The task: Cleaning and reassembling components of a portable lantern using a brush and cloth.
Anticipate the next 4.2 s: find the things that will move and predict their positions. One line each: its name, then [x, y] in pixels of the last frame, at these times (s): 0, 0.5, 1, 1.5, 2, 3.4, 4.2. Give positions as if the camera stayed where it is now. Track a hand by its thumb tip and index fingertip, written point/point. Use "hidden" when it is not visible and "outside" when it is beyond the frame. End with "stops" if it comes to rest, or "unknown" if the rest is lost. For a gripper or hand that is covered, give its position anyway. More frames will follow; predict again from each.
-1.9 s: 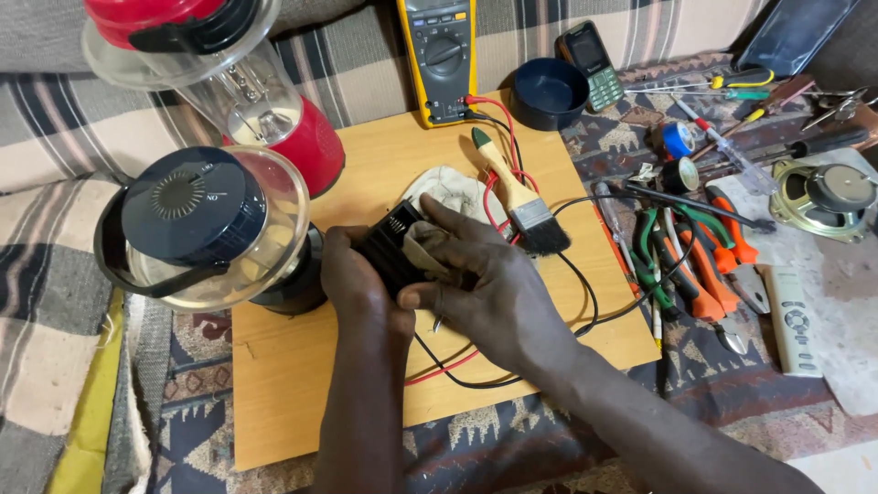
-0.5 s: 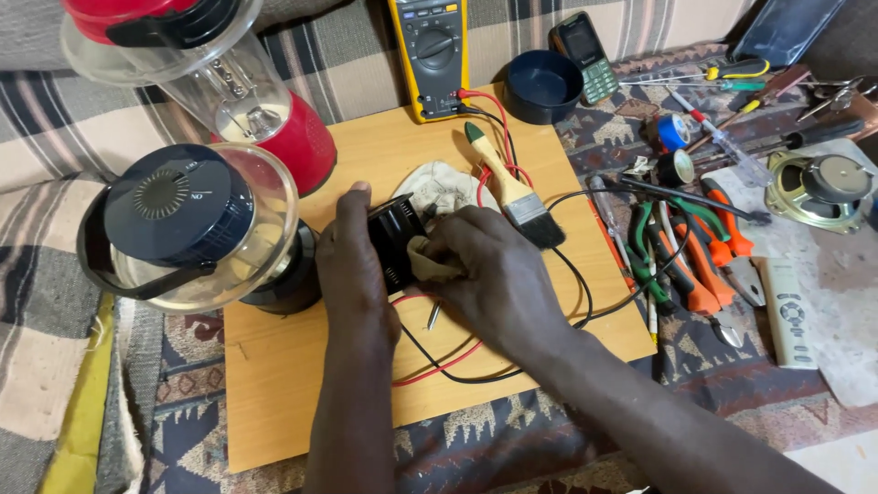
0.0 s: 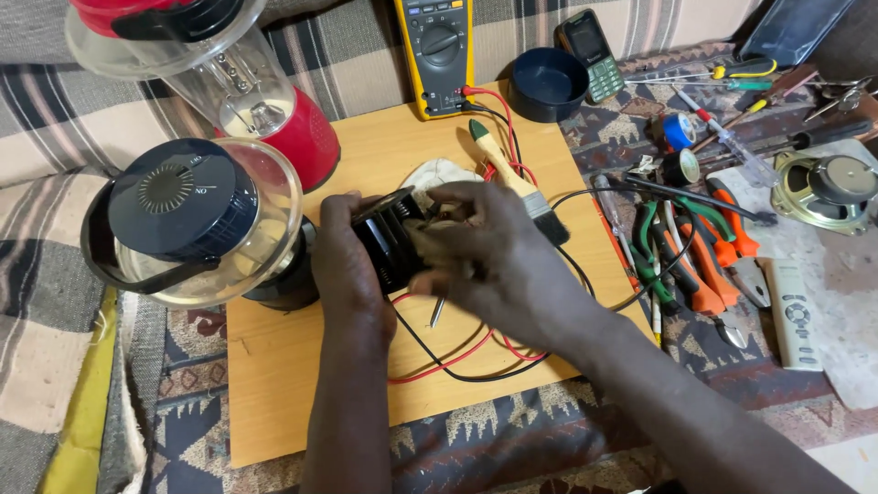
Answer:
black cylindrical battery holder: [392, 240] [393, 251] [398, 257] [395, 254] [405, 252] [390, 243] [394, 248]
dirty beige cleaning cloth: [434, 242] [432, 268] [440, 274] [437, 271] [448, 273] [461, 257] [446, 272]
left hand: [351, 195]/[381, 196] [362, 197]/[390, 211] [359, 197]/[385, 209] [366, 195]/[399, 205] [375, 195]/[415, 201] [340, 196]/[376, 201] [342, 196]/[359, 221]
right hand: [418, 292]/[420, 242] [410, 303]/[418, 277] [411, 309]/[414, 273] [406, 308]/[412, 278] [410, 309]/[428, 279] [447, 263]/[445, 254] [410, 297]/[438, 292]

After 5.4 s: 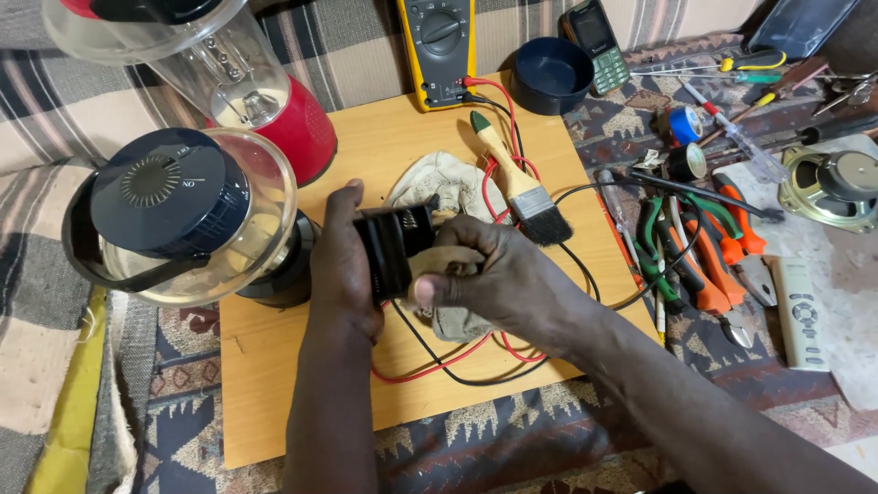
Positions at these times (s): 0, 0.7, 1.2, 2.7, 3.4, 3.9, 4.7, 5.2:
dirty beige cleaning cloth: [450, 274] [426, 249] [426, 239] [440, 255] [420, 236] [439, 251] [423, 233] [443, 260]
left hand: [356, 181]/[388, 211] [343, 182]/[372, 199] [340, 185]/[368, 204] [351, 188]/[389, 202] [336, 193]/[370, 201] [346, 190]/[374, 197] [348, 190]/[379, 202] [362, 189]/[406, 202]
right hand: [413, 291]/[420, 267] [419, 274]/[424, 235] [405, 286]/[413, 243] [408, 288]/[433, 243] [401, 288]/[408, 225] [399, 294]/[417, 239] [396, 291]/[414, 222] [409, 305]/[435, 261]

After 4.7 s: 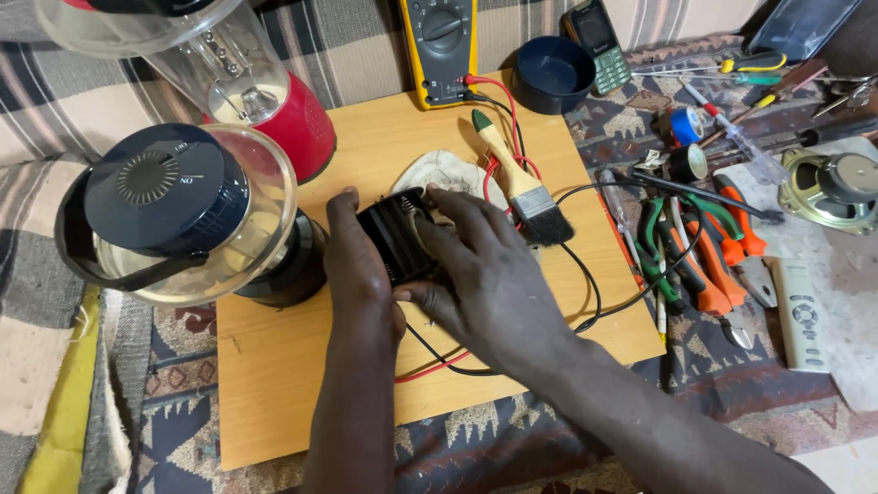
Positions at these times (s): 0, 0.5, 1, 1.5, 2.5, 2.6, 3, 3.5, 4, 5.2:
dirty beige cleaning cloth: [425, 233] [445, 261] [448, 258] [447, 253] [440, 263] [442, 264] [459, 251] [448, 265] [444, 261] [452, 267]
left hand: [350, 189]/[380, 201] [363, 188]/[408, 202] [368, 185]/[405, 205] [376, 184]/[425, 191] [345, 187]/[370, 206] [352, 184]/[377, 205] [344, 182]/[376, 201] [345, 184]/[391, 202] [334, 186]/[353, 204] [351, 182]/[415, 187]
right hand: [398, 291]/[417, 222] [411, 305]/[437, 261] [399, 305]/[417, 248] [395, 304]/[407, 241] [418, 292]/[422, 253] [421, 289]/[432, 261] [422, 276]/[431, 239] [449, 268]/[445, 245] [431, 270]/[424, 242] [416, 268]/[425, 257]

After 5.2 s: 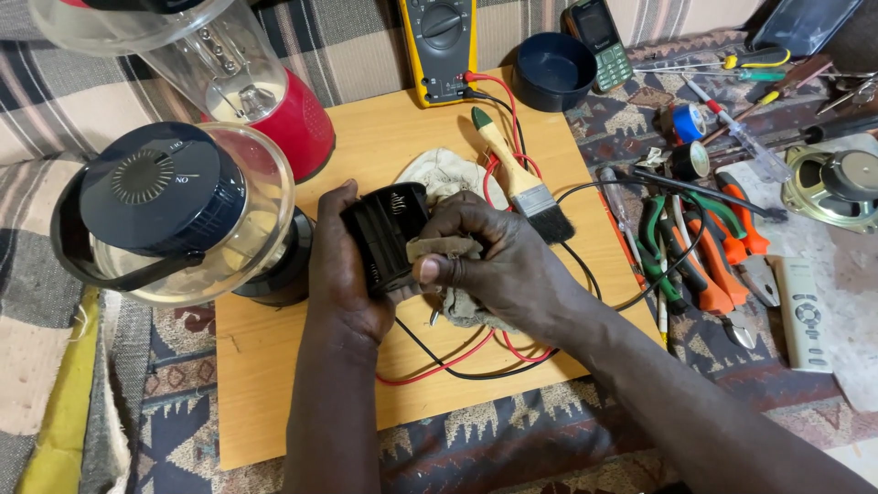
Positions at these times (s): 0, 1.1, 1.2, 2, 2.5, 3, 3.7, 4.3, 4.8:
black cylindrical battery holder: [387, 237] [392, 233] [395, 231] [397, 232] [406, 233] [406, 230] [409, 206] [387, 207] [383, 214]
dirty beige cleaning cloth: [453, 268] [449, 253] [450, 251] [444, 249] [459, 249] [465, 263] [478, 259] [457, 232] [429, 252]
left hand: [350, 181]/[415, 187] [339, 174]/[365, 184] [346, 177]/[382, 181] [350, 188]/[382, 208] [360, 179]/[401, 194] [349, 169]/[390, 187] [356, 166]/[391, 156] [322, 168]/[367, 153] [330, 168]/[358, 165]
right hand: [416, 268]/[425, 257] [418, 250]/[414, 234] [421, 248]/[410, 216] [400, 276]/[426, 213] [423, 259]/[438, 218] [450, 205]/[439, 195] [458, 198]/[459, 189] [438, 222]/[442, 205] [423, 268]/[416, 231]

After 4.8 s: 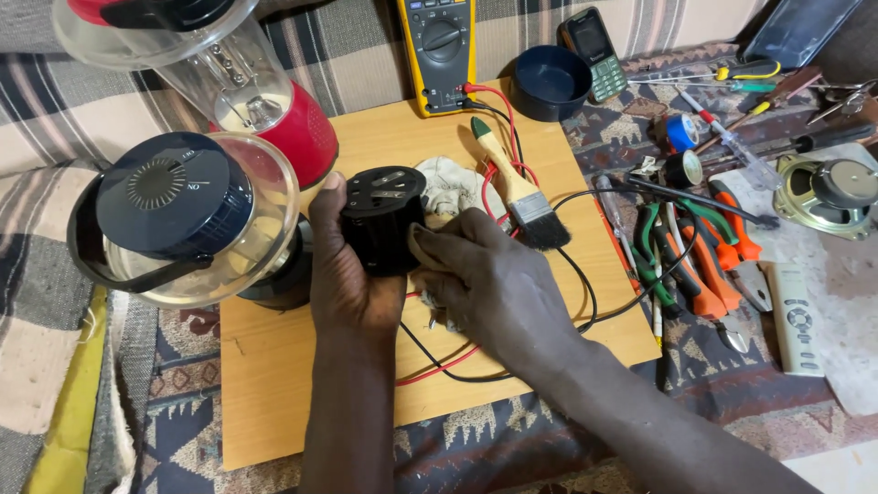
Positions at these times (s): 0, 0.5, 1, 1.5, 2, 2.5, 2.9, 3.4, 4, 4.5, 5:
black cylindrical battery holder: [384, 221] [383, 232] [395, 236] [407, 240] [417, 220] [404, 204] [377, 168] [405, 163] [417, 175] [411, 173] [402, 204]
dirty beige cleaning cloth: [429, 258] [428, 234] [431, 249] [438, 262] [436, 248] [426, 214] [494, 232] [472, 241] [481, 247] [478, 250] [486, 257]
left hand: [334, 177]/[361, 174] [340, 175]/[384, 179] [350, 178]/[422, 188] [363, 173]/[414, 194] [366, 166]/[438, 173] [349, 161]/[390, 159] [304, 165]/[318, 121] [352, 146]/[378, 146] [339, 133]/[402, 142] [349, 149]/[393, 142] [330, 146]/[400, 150]
right hand: [423, 274]/[417, 238] [401, 292]/[421, 213] [397, 289]/[410, 241] [395, 292]/[411, 264] [404, 270]/[419, 238] [426, 227]/[408, 202] [554, 148]/[532, 154] [459, 175]/[458, 169] [459, 192]/[458, 172] [463, 194]/[452, 177] [472, 191]/[461, 170]

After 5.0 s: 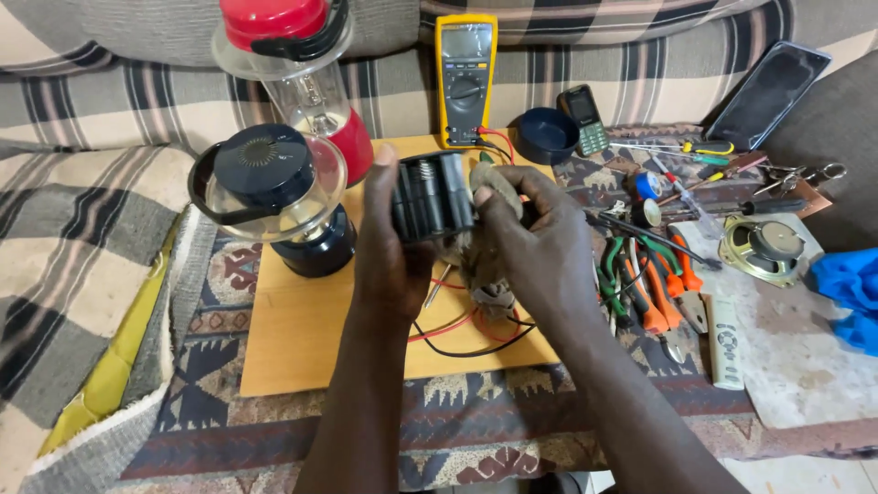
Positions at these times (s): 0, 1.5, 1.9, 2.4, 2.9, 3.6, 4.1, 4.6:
black cylindrical battery holder: [432, 196] [426, 200] [430, 199] [435, 199] [433, 205] [414, 212] [455, 245] [435, 223]
dirty beige cleaning cloth: [487, 240] [449, 202] [448, 205] [446, 204] [444, 236] [479, 231] [488, 273] [481, 258]
left hand: [393, 147]/[436, 161] [431, 148]/[421, 187] [429, 153]/[422, 191] [423, 158]/[424, 197] [435, 159]/[424, 199] [392, 162]/[421, 170] [447, 180]/[450, 193] [414, 174]/[432, 179]
right hand: [483, 191]/[477, 178] [418, 247]/[419, 194] [433, 242]/[430, 221] [439, 249]/[432, 206] [430, 250]/[439, 233] [480, 172]/[482, 155] [447, 207]/[456, 190] [447, 199]/[450, 175]

